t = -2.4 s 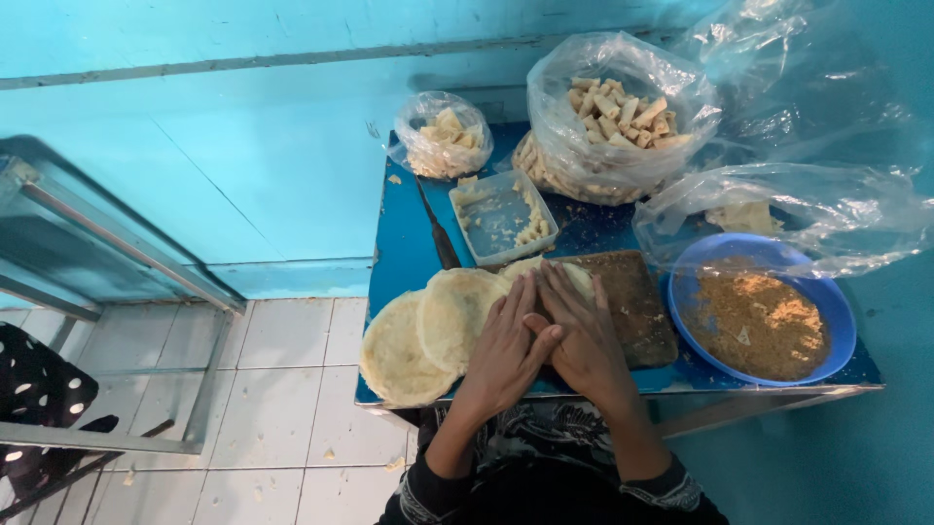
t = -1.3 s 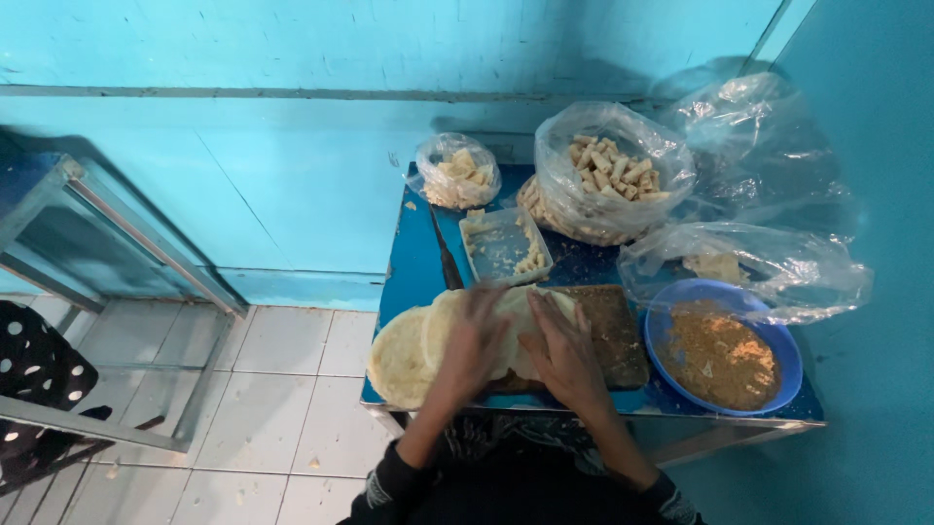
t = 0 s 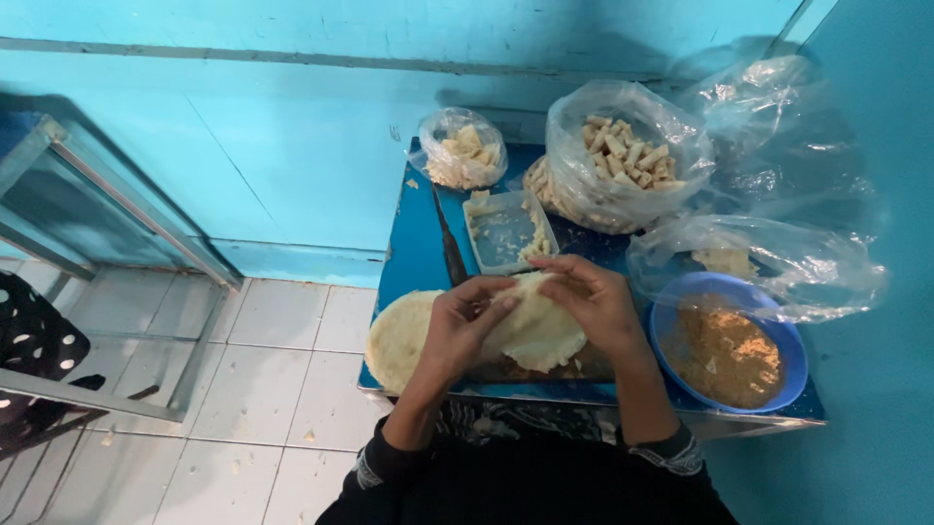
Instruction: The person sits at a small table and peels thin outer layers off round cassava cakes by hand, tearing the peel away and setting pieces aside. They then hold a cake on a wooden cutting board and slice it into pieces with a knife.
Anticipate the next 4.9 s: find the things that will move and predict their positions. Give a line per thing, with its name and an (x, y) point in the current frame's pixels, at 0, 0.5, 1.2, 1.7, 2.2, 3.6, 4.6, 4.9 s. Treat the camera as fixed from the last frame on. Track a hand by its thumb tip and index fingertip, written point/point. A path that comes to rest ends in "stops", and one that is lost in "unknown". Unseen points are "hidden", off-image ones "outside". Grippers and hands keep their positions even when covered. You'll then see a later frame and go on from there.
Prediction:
thin round pale wrapper: (531, 321) (505, 285) (516, 291) (514, 290) (514, 299) (520, 304) (526, 303) (528, 307)
left hand: (513, 306)/(516, 285) (502, 294)/(490, 251) (522, 305)/(497, 259) (518, 305)/(491, 257) (511, 300)/(485, 257) (516, 308)/(489, 265) (523, 314)/(497, 270) (525, 318)/(501, 275)
right hand: (543, 287)/(536, 260) (515, 300)/(527, 278) (538, 298)/(541, 288) (530, 304)/(535, 294) (530, 307)/(536, 290) (530, 315)/(536, 301) (535, 320)/(539, 307) (540, 317)/(544, 306)

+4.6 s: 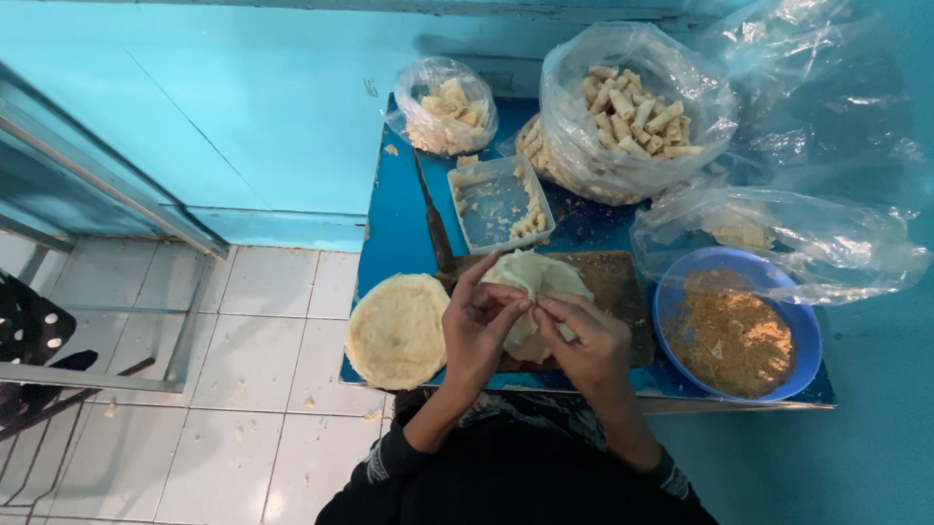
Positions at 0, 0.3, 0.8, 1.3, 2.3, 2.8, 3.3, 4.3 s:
left hand: (525, 304)/(496, 253) (527, 308)/(501, 259) (528, 308)/(499, 261) (531, 321)/(512, 270) (538, 311)/(537, 302) (531, 288)/(530, 284) (517, 291)/(515, 282) (540, 318)/(513, 274)
right hand: (537, 312)/(542, 297) (543, 308)/(548, 296) (552, 304)/(555, 298) (543, 310)/(547, 300) (562, 295)/(570, 283) (561, 292)/(560, 284) (572, 283)/(573, 278) (562, 298)/(569, 288)

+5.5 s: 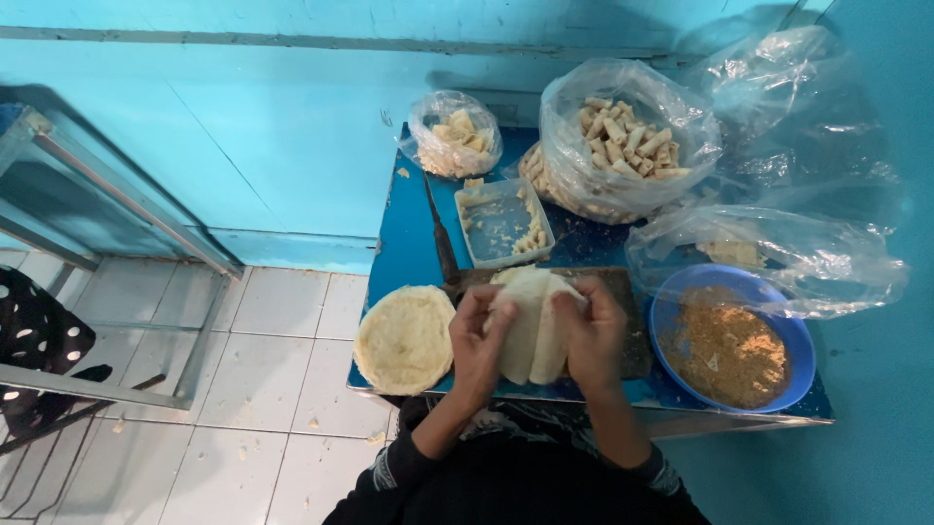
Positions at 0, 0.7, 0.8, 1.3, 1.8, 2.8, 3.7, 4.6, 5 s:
thin round pale wrapper: (528, 321) (531, 324) (530, 326) (529, 320) (514, 314) (382, 293) (534, 315) (536, 300) (536, 300)
thin round pale wrapper: hidden hidden hidden hidden (558, 317) (526, 311) hidden hidden hidden
stack of round pale wrappers: (406, 340) (406, 340) (406, 340) (406, 340) (406, 340) (406, 340) (406, 340) (394, 335) (430, 287)
left hand: (517, 310)/(510, 295) (510, 300)/(514, 302) (503, 295)/(509, 299) (510, 304)/(498, 293) (490, 300)/(480, 289) (377, 292)/(372, 288) (503, 301)/(503, 280) (343, 318)/(326, 301) (364, 347)/(387, 334)
right hand: (556, 294)/(560, 289) (558, 294)/(566, 291) (564, 292)/(570, 291) (568, 292)/(569, 287) (580, 293)/(578, 280) (538, 337)/(524, 325) (565, 304)/(572, 270) (443, 375)/(411, 355) (490, 306)/(465, 283)

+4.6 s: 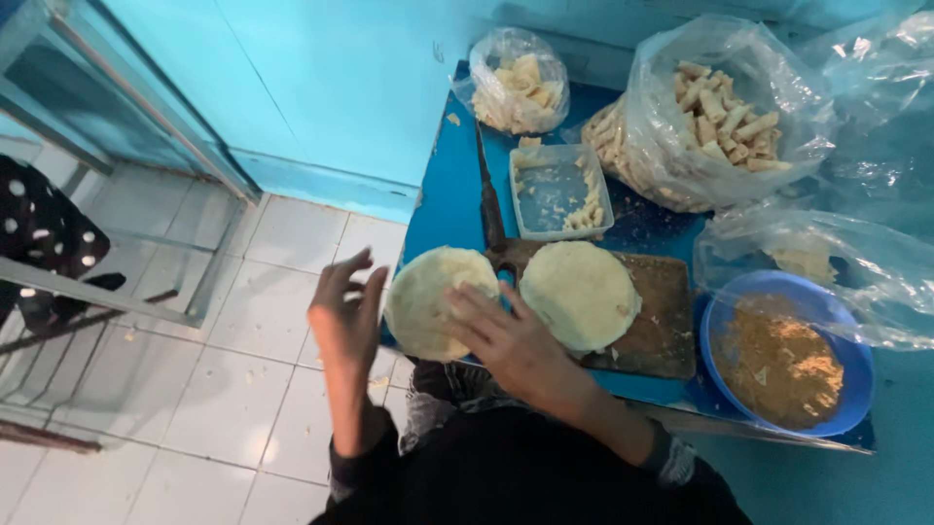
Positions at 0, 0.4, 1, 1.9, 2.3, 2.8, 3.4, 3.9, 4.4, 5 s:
stack of round pale wrappers: (441, 302) (495, 258) (576, 284) (575, 280) (568, 279) (574, 292) (641, 300) (754, 329) (567, 290) (562, 291)
thin stack of round pale wrappers: hidden hidden hidden hidden hidden hidden (519, 293) (463, 307) stops
left hand: (384, 273)/(367, 252) (404, 308)/(427, 296) (558, 311)/(556, 305) (583, 331)/(582, 296) (585, 329)/(572, 305) (551, 322)/(551, 313) (464, 299)/(468, 287) (410, 283)/(407, 261) (483, 269)/(552, 265) (535, 295)/(549, 259)
right hand: (481, 348)/(453, 323) (549, 286)/(528, 257) (580, 339)/(596, 312) (601, 330)/(599, 317) (595, 327)/(591, 318) (593, 323)/(583, 305) (653, 335)/(655, 307) (757, 355)/(799, 337) (558, 343)/(567, 318) (557, 345)/(568, 321)

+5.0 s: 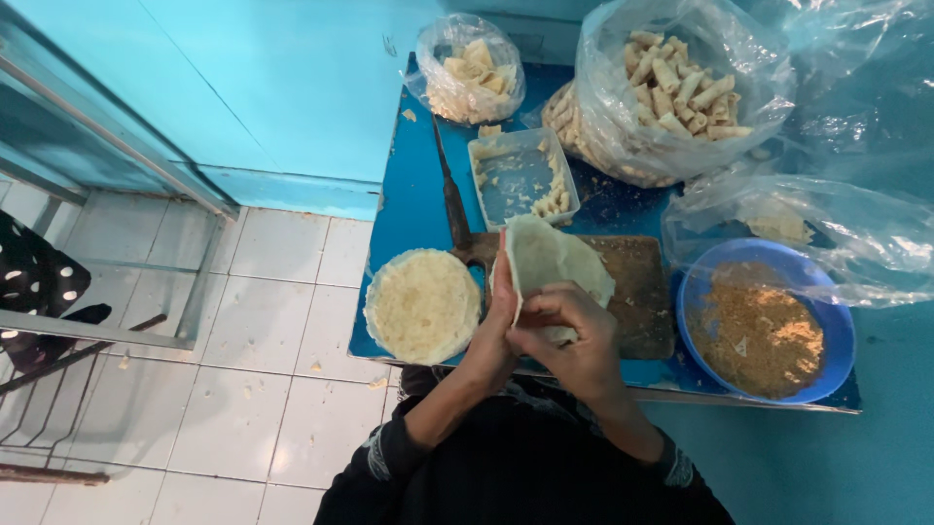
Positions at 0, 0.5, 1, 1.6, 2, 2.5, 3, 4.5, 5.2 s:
stack of round pale wrappers: (514, 280) (514, 294) (522, 283) (522, 299) (538, 303) (558, 270) (552, 287) (350, 298) (511, 294)
thin round pale wrapper: hidden hidden hidden hidden hidden hidden (585, 286) (447, 300) (434, 298)
left hand: (495, 285)/(511, 246) (512, 293)/(519, 243) (535, 312)/(527, 305) (514, 305)/(521, 303) (536, 317)/(530, 307) (539, 313)/(520, 265) (524, 288)/(528, 272) (335, 292)/(345, 270) (507, 308)/(488, 289)
right hand: (521, 333)/(530, 308) (545, 319)/(542, 310) (552, 304)/(551, 299) (541, 324)/(541, 320) (564, 317)/(559, 297) (572, 305)/(573, 298) (618, 281)/(597, 258) (458, 342)/(449, 302) (547, 299)/(538, 289)

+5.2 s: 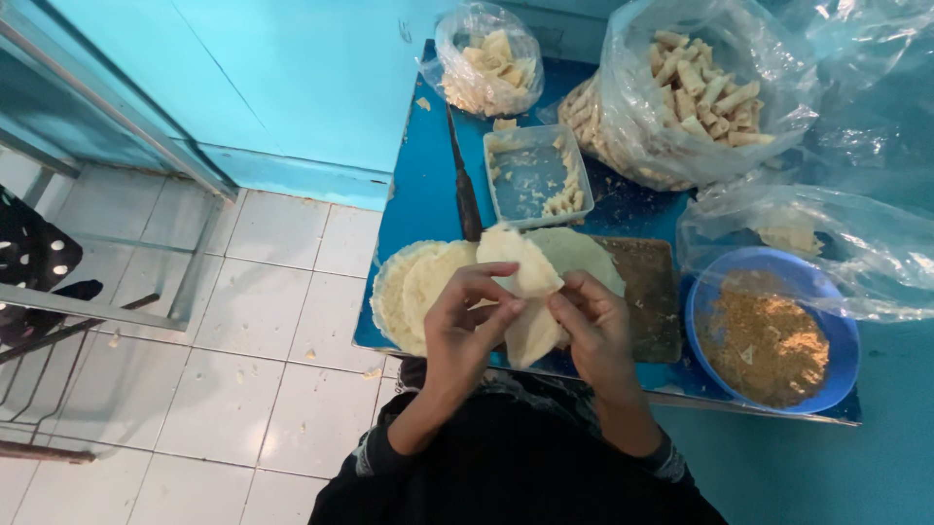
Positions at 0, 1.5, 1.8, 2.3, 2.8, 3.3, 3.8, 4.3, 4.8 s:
stack of round pale wrappers: (522, 292) (513, 297) (513, 287) (534, 285) (535, 281) (517, 291) (521, 296) (540, 305) (548, 297)
left hand: (519, 306)/(502, 286) (508, 291)/(509, 284) (491, 276)/(494, 258) (535, 321)/(531, 306) (546, 332)/(532, 309) (521, 317)/(523, 319) (522, 318)/(522, 317) (512, 302)/(500, 297) (514, 300)/(503, 261)
right hand: (557, 298)/(549, 288) (503, 360)/(532, 323) (537, 328)/(543, 318) (568, 315)/(560, 304) (552, 312)/(556, 308) (552, 315)/(549, 313) (550, 317)/(554, 313) (582, 297)/(615, 277) (574, 287)/(576, 274)

